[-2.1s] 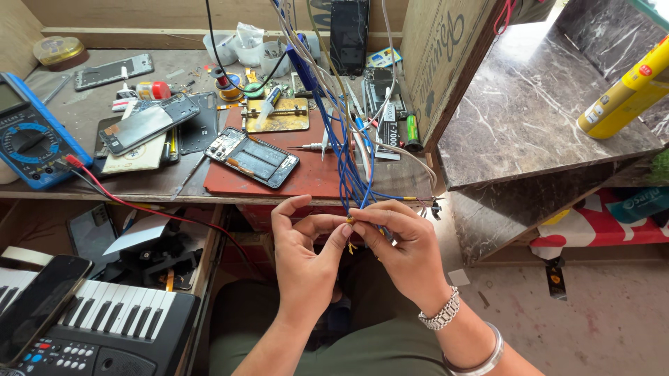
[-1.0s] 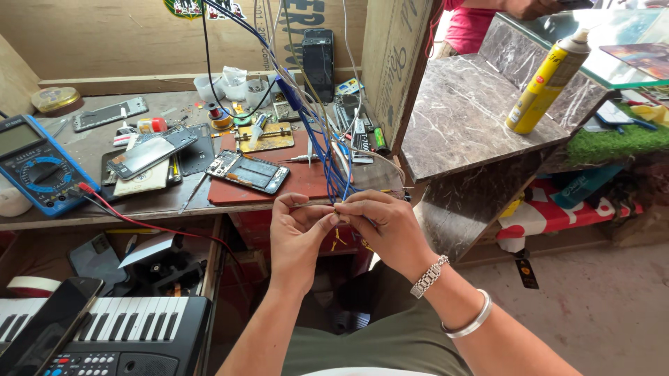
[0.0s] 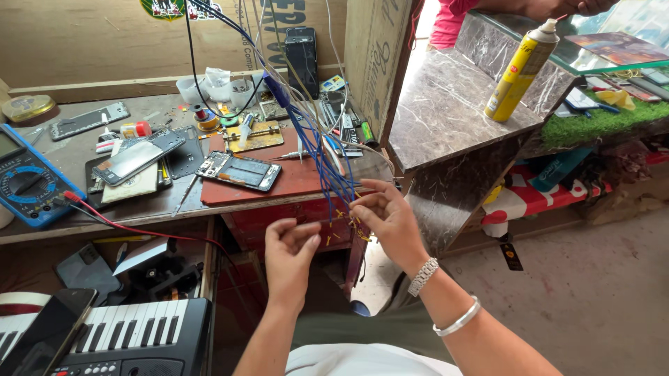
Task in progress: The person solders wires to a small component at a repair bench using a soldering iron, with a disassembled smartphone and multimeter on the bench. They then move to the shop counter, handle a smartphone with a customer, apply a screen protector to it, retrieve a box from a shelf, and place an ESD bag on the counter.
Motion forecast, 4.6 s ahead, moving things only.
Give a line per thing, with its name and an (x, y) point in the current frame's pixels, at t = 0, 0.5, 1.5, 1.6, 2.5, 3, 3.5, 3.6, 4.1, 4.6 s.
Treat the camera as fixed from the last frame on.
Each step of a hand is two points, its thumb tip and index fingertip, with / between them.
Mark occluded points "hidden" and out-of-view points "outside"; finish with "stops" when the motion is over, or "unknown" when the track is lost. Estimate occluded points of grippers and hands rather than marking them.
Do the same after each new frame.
yellow spray can: (520, 75) (520, 75) (520, 75) (520, 75) (520, 75) (476, 85) (391, 99) (390, 101) (438, 63) (438, 63)
left hand: (315, 238)/(296, 223) (345, 259)/(338, 256) (503, 149)/(501, 119) (521, 103)/(521, 85) (514, 89)/(480, 49) (481, 104)/(460, 80) (389, 84)/(367, 73) (385, 88)/(364, 78) (492, 106)/(480, 98) (579, 28)/(578, 10)
right hand: (359, 210)/(363, 184) (399, 217)/(394, 207) (538, 199)/(477, 167) (577, 176)/(513, 141) (655, 62)/(645, 60) (620, 53)/(613, 53) (614, 27)/(594, 44) (607, 23)/(583, 40) (587, 16)/(572, 26) (584, 64)/(576, 59)

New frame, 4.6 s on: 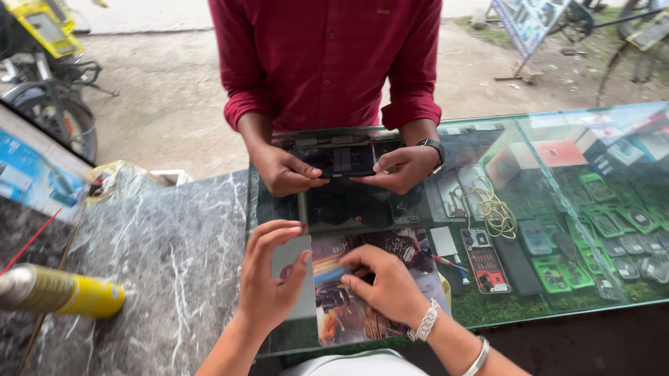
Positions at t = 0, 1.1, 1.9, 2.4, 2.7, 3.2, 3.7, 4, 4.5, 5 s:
smartphone with pale blue-green back: (340, 161) (340, 161) (340, 161) (340, 161) (356, 265) (391, 280) (395, 305) (388, 293) (389, 287) (374, 284)
left hand: (305, 255)/(293, 234) (331, 245)/(329, 226) (325, 237)/(318, 222) (317, 246)/(298, 231) (331, 258)/(313, 244) (329, 284)/(335, 280) (344, 300)/(335, 291) (343, 301)/(326, 292) (353, 322)/(337, 260) (353, 319)/(336, 259)
right hand: (346, 280)/(344, 264) (353, 274)/(351, 265) (355, 273)/(353, 266) (423, 228)/(431, 209) (369, 280)/(366, 236) (412, 290)/(417, 298) (403, 246)/(407, 225) (413, 241)/(411, 235) (425, 252)/(419, 261) (427, 257)/(421, 263)

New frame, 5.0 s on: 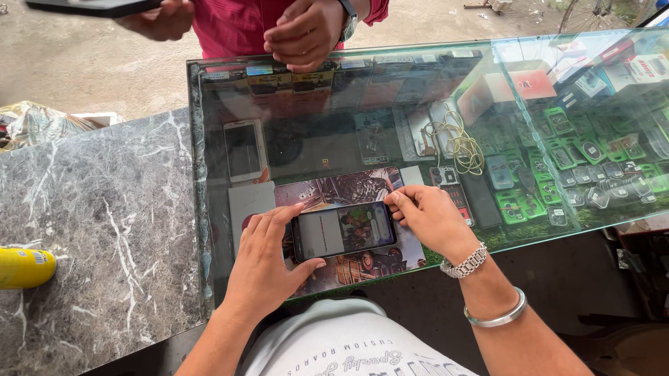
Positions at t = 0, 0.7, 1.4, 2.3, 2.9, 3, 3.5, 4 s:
smartphone with pale blue-green back: (344, 230) (345, 237) (348, 242) (311, 252) (309, 255) (308, 254) (307, 253) (307, 248)
left hand: (320, 263)/(299, 203) (320, 264)/(296, 212) (320, 264)/(299, 216) (322, 262)/(285, 188) (323, 261)/(288, 211) (323, 262)/(288, 213) (324, 261)/(291, 214) (323, 260)/(301, 212)
right hand: (395, 195)/(389, 202) (397, 195)/(390, 204) (396, 193)/(389, 204) (384, 188)/(386, 193) (368, 190)/(370, 200) (365, 190)/(367, 200) (363, 190)/(363, 199) (356, 189)/(361, 197)

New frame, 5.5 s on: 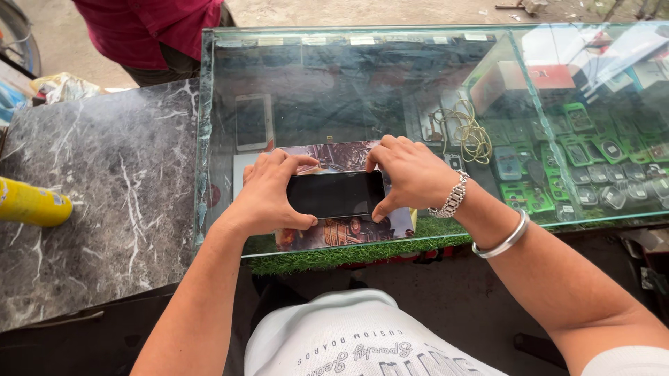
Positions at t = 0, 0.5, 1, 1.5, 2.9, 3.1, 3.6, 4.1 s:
smartphone with pale blue-green back: (336, 194) (340, 195) (347, 196) (348, 198) (349, 198) (349, 198) (343, 202) (325, 198)
left hand: (309, 226)/(315, 166) (314, 227)/(322, 175) (320, 229)/(324, 177) (320, 231)/(326, 178) (319, 231)/(325, 178) (319, 230)/(325, 178) (317, 231)/(322, 180) (292, 225)/(294, 177)
right hand: (379, 221)/(373, 170) (384, 221)/(380, 169) (391, 224)/(385, 173) (392, 226)/(388, 175) (393, 227)/(389, 175) (393, 226)/(389, 174) (390, 228)/(385, 177) (399, 265)/(413, 256)

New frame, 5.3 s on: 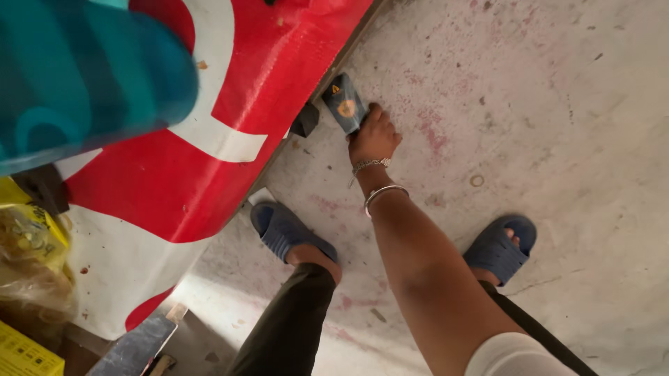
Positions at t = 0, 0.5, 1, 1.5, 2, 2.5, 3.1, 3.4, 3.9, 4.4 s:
black ESD screen protector sheet with yellow logo: (344, 103) (361, 119) (424, 219) hidden hidden hidden hidden hidden hidden hidden
right hand: (348, 127)/(370, 92) (364, 138)/(384, 92) (397, 210)/(416, 194) unknown

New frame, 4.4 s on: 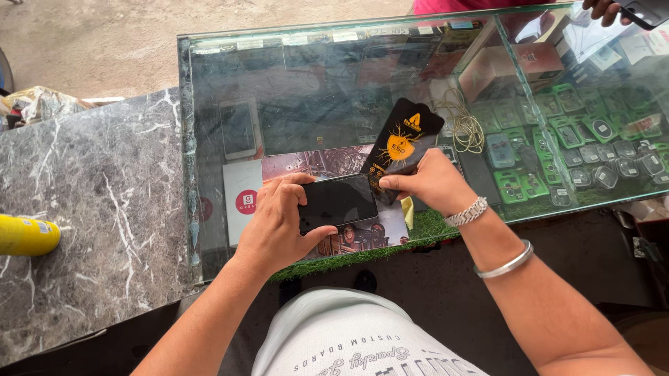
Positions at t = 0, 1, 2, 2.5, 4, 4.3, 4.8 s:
black ESD screen protector sheet with yellow logo: (401, 147) (418, 184) (398, 171) (373, 148) (306, 162) (297, 155) (277, 174)
left hand: (333, 230)/(301, 200) (295, 239)/(284, 183) (299, 239)/(286, 185) (299, 239)/(284, 184) (301, 231)/(257, 187) (301, 228)/(253, 182) (298, 231)/(245, 170)
right hand: (383, 183)/(387, 182) (409, 199)/(411, 194) (394, 186)/(400, 173) (370, 164)/(371, 150) (304, 157)/(296, 153) (303, 160)/(295, 155) (281, 175)/(274, 167)

